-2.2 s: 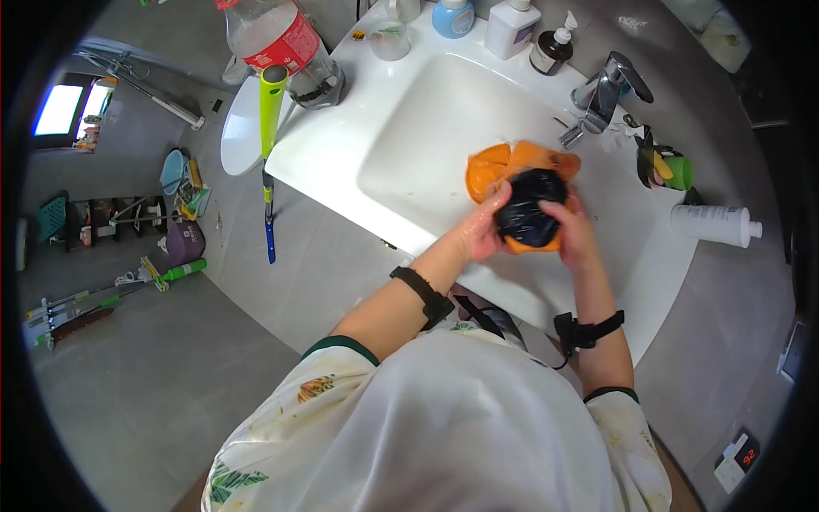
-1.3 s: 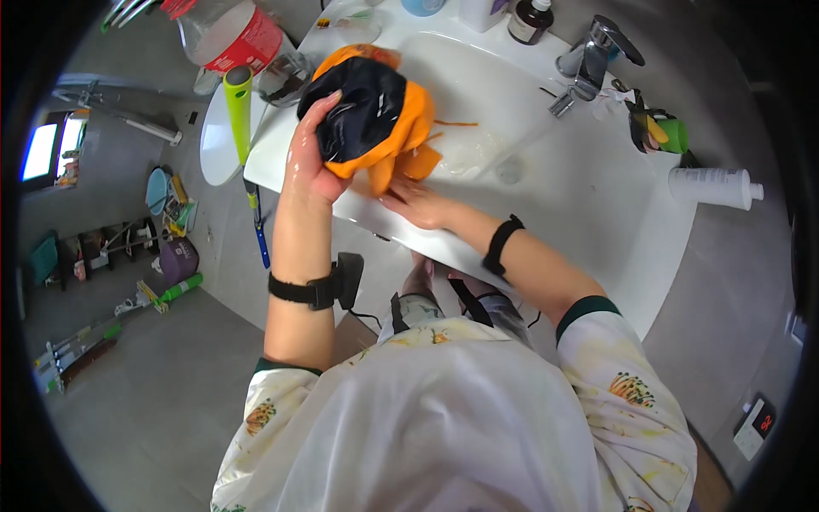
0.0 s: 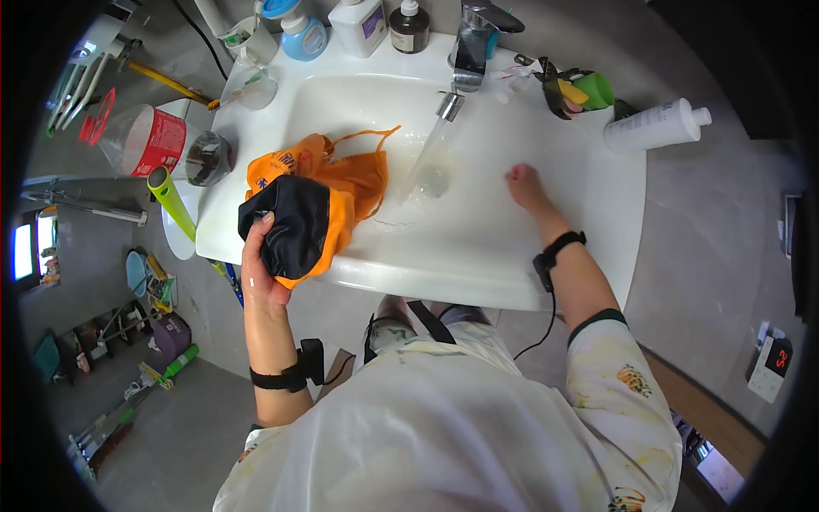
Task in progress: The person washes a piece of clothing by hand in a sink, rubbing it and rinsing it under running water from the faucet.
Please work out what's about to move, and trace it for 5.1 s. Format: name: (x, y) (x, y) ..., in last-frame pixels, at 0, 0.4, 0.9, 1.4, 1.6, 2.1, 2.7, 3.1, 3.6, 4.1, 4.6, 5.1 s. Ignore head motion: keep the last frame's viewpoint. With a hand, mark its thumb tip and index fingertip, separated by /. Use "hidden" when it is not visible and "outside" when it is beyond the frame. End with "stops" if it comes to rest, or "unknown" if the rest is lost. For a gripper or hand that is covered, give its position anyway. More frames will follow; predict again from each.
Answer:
orange and black garment: (314, 205) (308, 216) (311, 217) (294, 203) (294, 196) (299, 184) (414, 182) (415, 168) (400, 168) (376, 169) (399, 160) (378, 165)
left hand: (269, 217)/(282, 202) (271, 233)/(283, 219) (278, 236)/(289, 225) (258, 214)/(271, 198) (260, 206)/(274, 190) (269, 210)/(286, 184) (408, 197)/(396, 174) (398, 147)/(397, 147) (349, 135)/(337, 133) (421, 124)/(442, 137) (398, 109)/(410, 116) (406, 132)/(422, 137)
right hand: (503, 176)/(511, 170) (458, 179)/(461, 178) (432, 181)/(432, 175) (436, 171)/(436, 178) (408, 157)/(400, 164) (450, 113)/(407, 117) (448, 149)/(441, 146) (494, 118)/(490, 118) (477, 156)/(475, 140) (428, 134)/(431, 140) (429, 135)/(443, 127) (411, 128)/(419, 130)

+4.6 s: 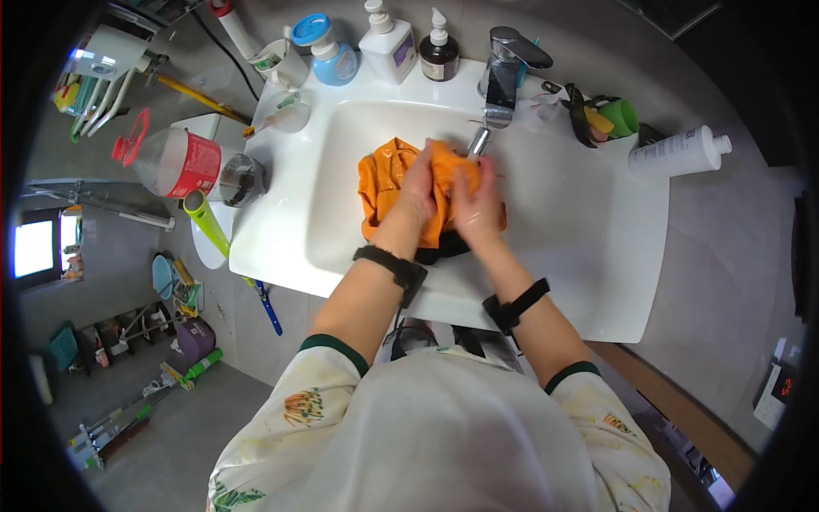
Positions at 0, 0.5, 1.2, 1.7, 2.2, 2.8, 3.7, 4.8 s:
orange and black garment: (433, 192) (412, 194) (418, 201) (409, 199) (414, 203) (433, 205) (484, 177) (499, 214)
left hand: (431, 141)/(442, 148) (439, 163)/(454, 167) (443, 176)/(454, 182) (439, 186)/(454, 182) (443, 177)/(454, 176) (427, 179)/(436, 183) (513, 145)/(517, 127) (427, 190)/(445, 186)
right hand: (461, 169)/(474, 160) (444, 160)/(451, 161) (471, 175)/(475, 172) (435, 199)/(443, 183) (453, 166)/(463, 166) (467, 181)/(471, 184) (433, 211)/(453, 155) (421, 222)/(423, 198)

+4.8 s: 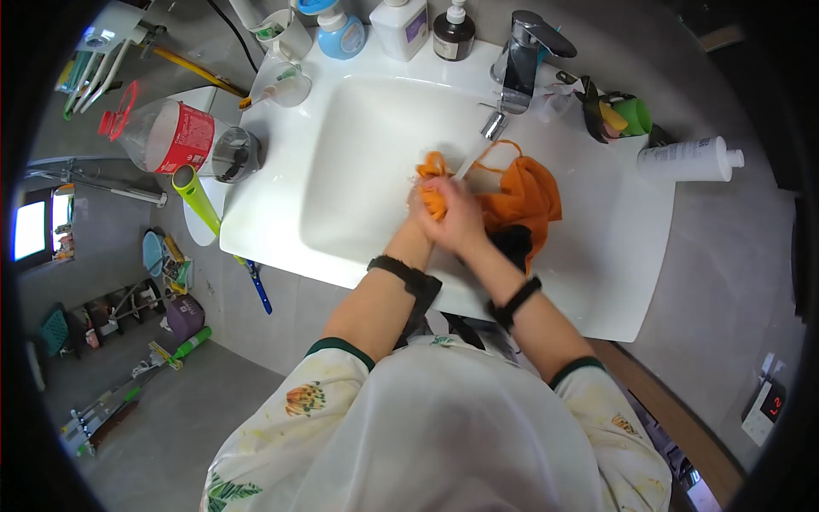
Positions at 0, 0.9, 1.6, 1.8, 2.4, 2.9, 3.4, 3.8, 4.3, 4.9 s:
orange and black garment: (505, 202) (502, 198) (497, 208) (505, 199) (496, 205) (481, 211) (456, 200) (470, 210) (465, 221) (463, 212)
left hand: (431, 172)/(450, 169) (430, 180)/(451, 175) (430, 180)/(449, 172) (442, 184)/(462, 181) (424, 177)/(444, 174) (454, 222)/(439, 150) (408, 168)/(417, 145) (419, 184)/(433, 180) (442, 180)/(455, 183) (443, 181)/(458, 183)
right hand: (424, 206)/(428, 181) (443, 165)/(451, 169) (412, 215)/(432, 170) (448, 168)/(456, 159) (427, 186)/(438, 177) (449, 169)/(448, 173) (484, 215)/(489, 185) (489, 195)/(488, 161) (446, 163)/(458, 159) (452, 151)/(445, 166)

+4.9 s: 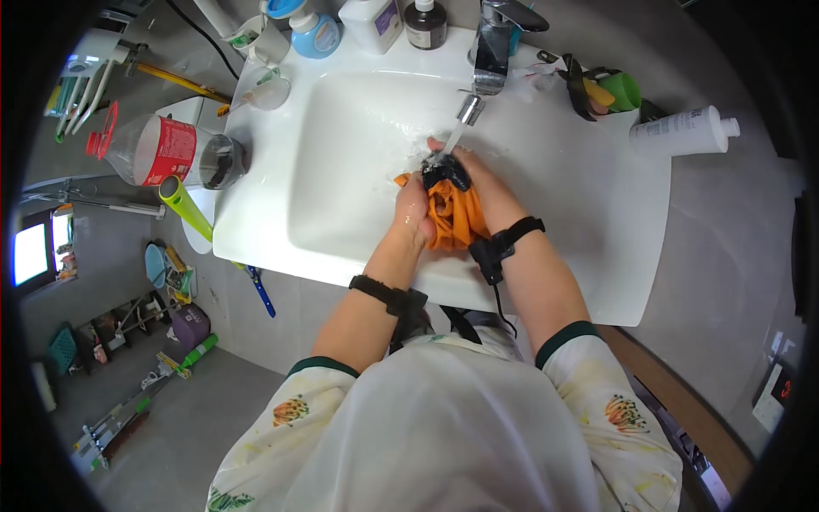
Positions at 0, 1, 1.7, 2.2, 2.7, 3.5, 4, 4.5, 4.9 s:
orange and black garment: (449, 201) (441, 211) (434, 199) (429, 187) (435, 205) (436, 198) (436, 199) (430, 187) (407, 178)
left hand: (425, 170)/(440, 171) (413, 181)/(425, 185) (388, 164)/(398, 171) (376, 149)/(399, 148) (404, 155)/(428, 153) (408, 155)/(436, 153) (403, 158)/(426, 157) (428, 187)/(416, 136) (364, 162)/(382, 138)
right hand: (433, 139)/(429, 156) (438, 149)/(437, 145) (435, 147)/(437, 135) (461, 138)/(456, 130) (439, 155)/(444, 153) (455, 148)/(459, 142) (427, 146)/(439, 152) (421, 196)/(431, 125) (450, 221)/(442, 178)

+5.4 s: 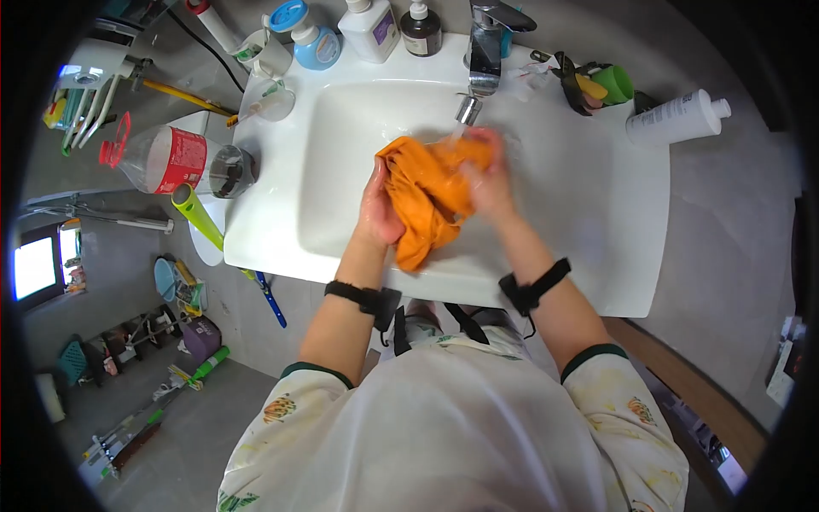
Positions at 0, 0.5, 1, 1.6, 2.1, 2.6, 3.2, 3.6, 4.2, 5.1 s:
orange and black garment: (429, 192) (443, 210) (437, 201) (417, 200) (431, 211) (432, 178) (452, 205) (450, 206) (440, 197) (423, 189)
left hand: (389, 162)/(416, 158) (417, 172)/(443, 170) (416, 166)/(441, 163) (411, 163)/(432, 161) (422, 171)/(442, 168) (404, 180)/(389, 153) (437, 170)/(455, 168) (431, 171)/(449, 171) (419, 163)/(442, 159) (407, 159)/(432, 155)
right hand: (461, 160)/(470, 130) (450, 150)/(443, 150) (446, 155)/(450, 153) (410, 192)/(411, 162) (428, 168)/(438, 148) (473, 135)/(466, 132) (450, 145)/(459, 145) (444, 146)/(445, 148) (448, 156)/(449, 148) (435, 182)/(433, 167)

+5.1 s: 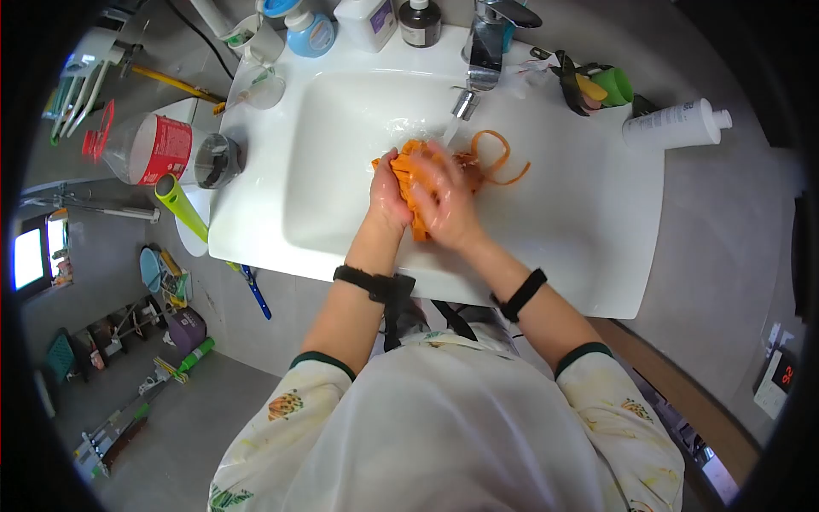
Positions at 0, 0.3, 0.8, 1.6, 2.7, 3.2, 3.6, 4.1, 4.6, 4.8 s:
orange and black garment: (415, 184) (430, 200) (410, 184) (437, 196) (424, 193) (404, 182) (324, 170) (345, 185) (407, 179) (406, 199)
left hand: (399, 152)/(425, 149) (409, 163)/(427, 159) (382, 148)/(401, 147) (415, 159)/(436, 158) (413, 154)/(434, 152) (356, 138)/(375, 143) (256, 127)/(290, 117) (255, 150)/(278, 127) (346, 180)/(344, 163) (400, 195)/(412, 197)
right hand: (428, 177)/(426, 161) (426, 167)/(423, 153) (421, 157)/(431, 140) (441, 143)/(442, 147) (419, 175)/(428, 153) (438, 133)/(426, 151) (519, 50)/(543, 22) (444, 196)/(454, 139) (467, 168)/(439, 160) (447, 188)/(422, 190)

